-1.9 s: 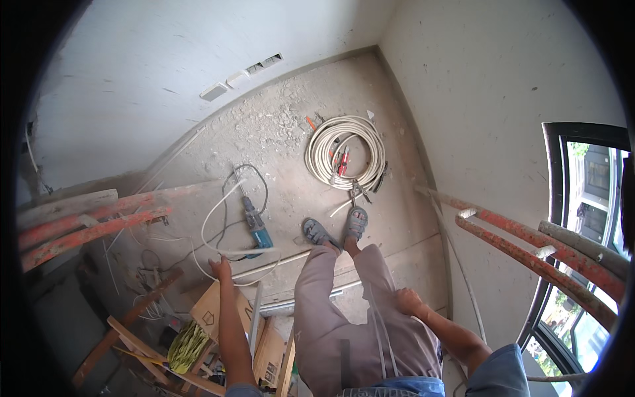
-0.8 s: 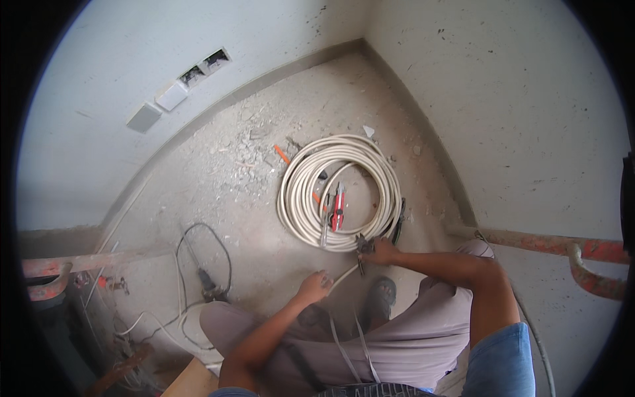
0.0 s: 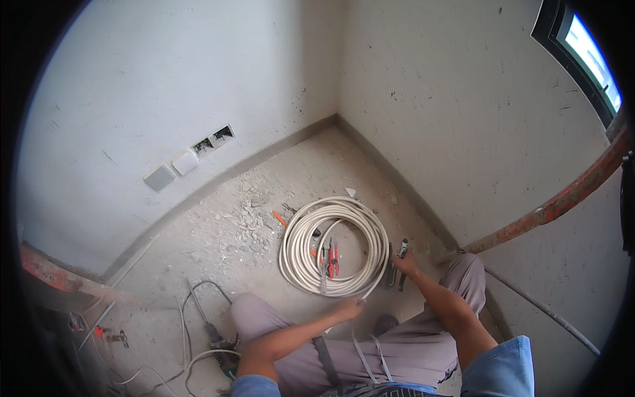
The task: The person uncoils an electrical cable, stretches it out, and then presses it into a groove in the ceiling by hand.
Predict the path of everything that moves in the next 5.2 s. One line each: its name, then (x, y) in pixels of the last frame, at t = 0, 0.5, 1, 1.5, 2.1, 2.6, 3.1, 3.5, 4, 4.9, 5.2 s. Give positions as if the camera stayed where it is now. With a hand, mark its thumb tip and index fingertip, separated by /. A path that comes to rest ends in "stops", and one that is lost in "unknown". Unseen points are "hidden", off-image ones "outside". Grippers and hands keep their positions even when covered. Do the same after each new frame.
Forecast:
coil of white electrical cable: (333, 247) (336, 249) (301, 272) (304, 297) (306, 284) (314, 284) (310, 284) (306, 282) (304, 310) (304, 258) (305, 253)
left hand: (364, 298)/(358, 298) (337, 304)/(329, 300) (151, 359)/(111, 355) (104, 392)/(112, 391) unknown
right hand: (392, 255)/(407, 247) (373, 214)/(394, 196) (314, 256)/(334, 241) (323, 284)/(320, 276) (268, 270)/(280, 257) (302, 260)/(303, 248) (273, 258)/(279, 242) (284, 256)/(276, 243) (348, 234)/(350, 225) (319, 329)/(313, 319) (306, 329)/(293, 324)

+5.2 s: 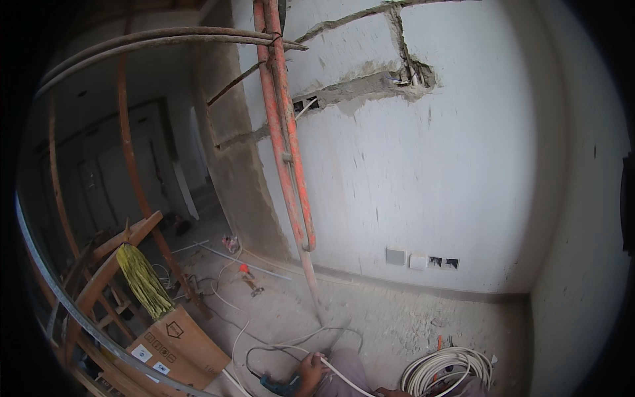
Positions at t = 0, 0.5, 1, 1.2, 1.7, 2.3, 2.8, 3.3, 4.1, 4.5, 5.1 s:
left hand: (318, 354)/(324, 359) (342, 385)/(337, 385) (349, 391)/(343, 391) (355, 391)/(352, 388) (339, 375)/(337, 372) outside (316, 352)/(322, 362) (296, 354)/(306, 354) (287, 341)/(297, 349) (268, 345)/(280, 357) (271, 344)/(278, 349)
right hand: outside/(378, 395) outside outside (352, 396)/(348, 394) outside/(354, 396) (360, 383)/(359, 379) (395, 395)/(396, 391) (376, 381)/(379, 375) (387, 380)/(393, 376) (410, 364)/(419, 366) (412, 364)/(420, 365)

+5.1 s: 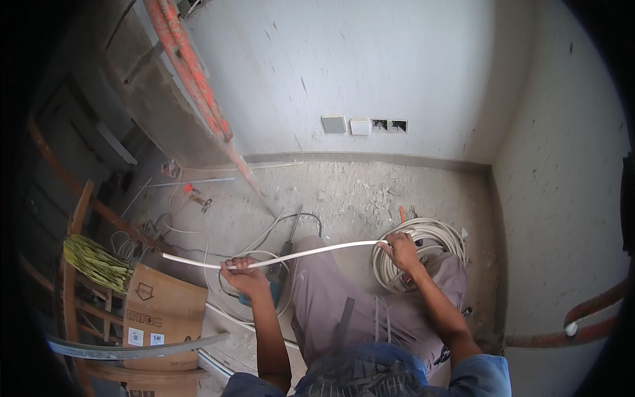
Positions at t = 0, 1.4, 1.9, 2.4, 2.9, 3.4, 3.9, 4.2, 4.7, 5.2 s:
coil of white electrical cable: (405, 250) (406, 252) (408, 244) (418, 235) (414, 239) (410, 241) (408, 247) stops
left hand: (222, 263)/(231, 265) (310, 228)/(321, 225) (307, 227)/(320, 227) (327, 223)/(337, 225) (329, 225)/(341, 227) (324, 226)/(338, 236) (329, 226)/(343, 237) (330, 226)/(346, 236) (333, 226)/(348, 237) (336, 226)/(350, 235)
right hand: (379, 245)/(389, 245) (440, 236)/(446, 223) (392, 282)/(391, 275) (396, 275)/(397, 264) (390, 279)/(390, 267) (390, 278)/(389, 267) (392, 264)/(403, 273) (393, 266)/(402, 273) (396, 278)/(397, 266) (396, 277)/(397, 266)

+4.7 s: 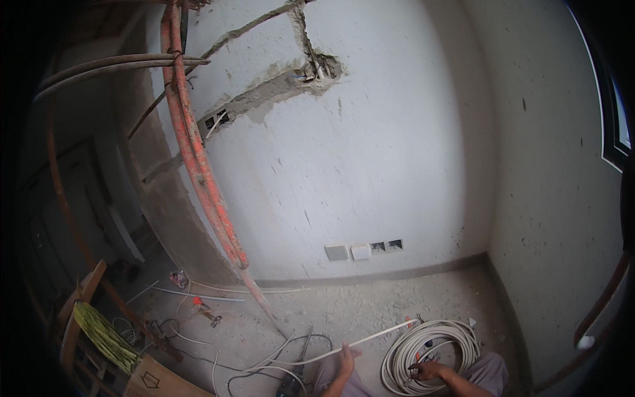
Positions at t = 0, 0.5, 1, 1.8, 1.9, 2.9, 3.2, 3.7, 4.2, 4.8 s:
left hand: (343, 343)/(358, 350) (345, 342)/(360, 349) (347, 343)/(361, 350) (352, 342)/(364, 351) (353, 341)/(365, 351) (351, 342)/(363, 351) (343, 346)/(358, 353) (366, 392)/(363, 390) outside outside
right hand: (409, 378)/(409, 368) (409, 377)/(409, 368) (411, 378)/(411, 371) outside outside (471, 353)/(471, 343) outside/(473, 385) (459, 370)/(471, 355) (450, 362)/(456, 353) (448, 359)/(454, 352)

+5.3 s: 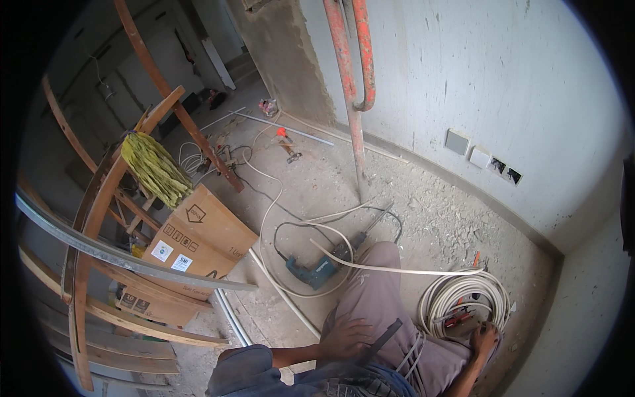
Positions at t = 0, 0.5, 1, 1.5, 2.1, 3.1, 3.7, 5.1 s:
right hand: (478, 328)/(487, 324) (496, 337)/(511, 333) (498, 336)/(515, 332) (495, 333)/(508, 328) (498, 336)/(509, 334) (493, 337)/(509, 334) (493, 332)/(507, 331) (494, 332)/(507, 331)

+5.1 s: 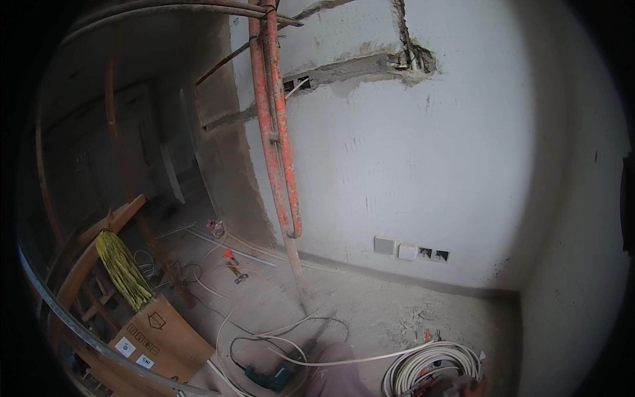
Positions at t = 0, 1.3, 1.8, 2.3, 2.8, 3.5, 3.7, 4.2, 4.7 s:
right hand: (468, 380)/(482, 374) (467, 382)/(485, 375) (468, 387)/(486, 379) (473, 388)/(489, 378) (474, 384)/(483, 376) (475, 384)/(481, 379) (474, 384)/(480, 379) (475, 384)/(481, 379) (428, 350)/(434, 340)

